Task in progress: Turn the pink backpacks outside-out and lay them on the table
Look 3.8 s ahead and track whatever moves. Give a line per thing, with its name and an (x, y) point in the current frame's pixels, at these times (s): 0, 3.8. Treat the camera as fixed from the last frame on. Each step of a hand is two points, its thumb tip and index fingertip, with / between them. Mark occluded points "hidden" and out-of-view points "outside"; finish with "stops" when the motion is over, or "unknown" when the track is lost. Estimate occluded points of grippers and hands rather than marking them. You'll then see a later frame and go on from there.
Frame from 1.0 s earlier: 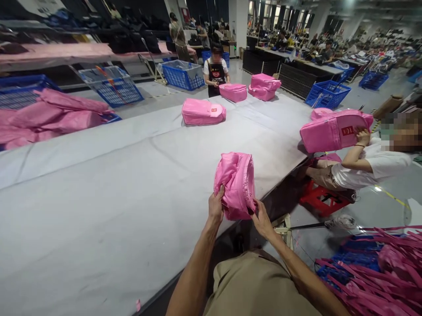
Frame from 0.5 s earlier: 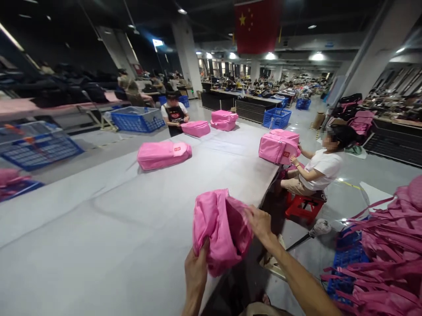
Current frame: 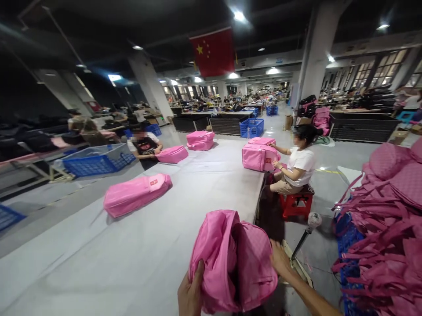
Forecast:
pink backpack: (231, 262) (303, 226)
left hand: (205, 260)/(204, 273) (285, 207)/(278, 210)

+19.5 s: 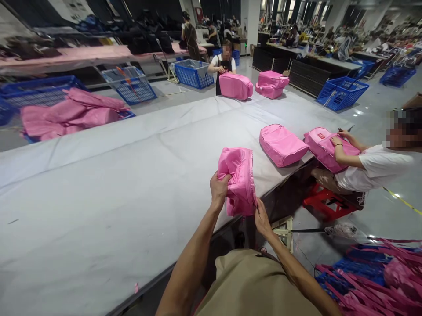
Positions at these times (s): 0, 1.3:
pink backpack with red logo: (237, 181) (246, 188)
right hand: (255, 206)/(254, 196) (273, 212)/(273, 217)

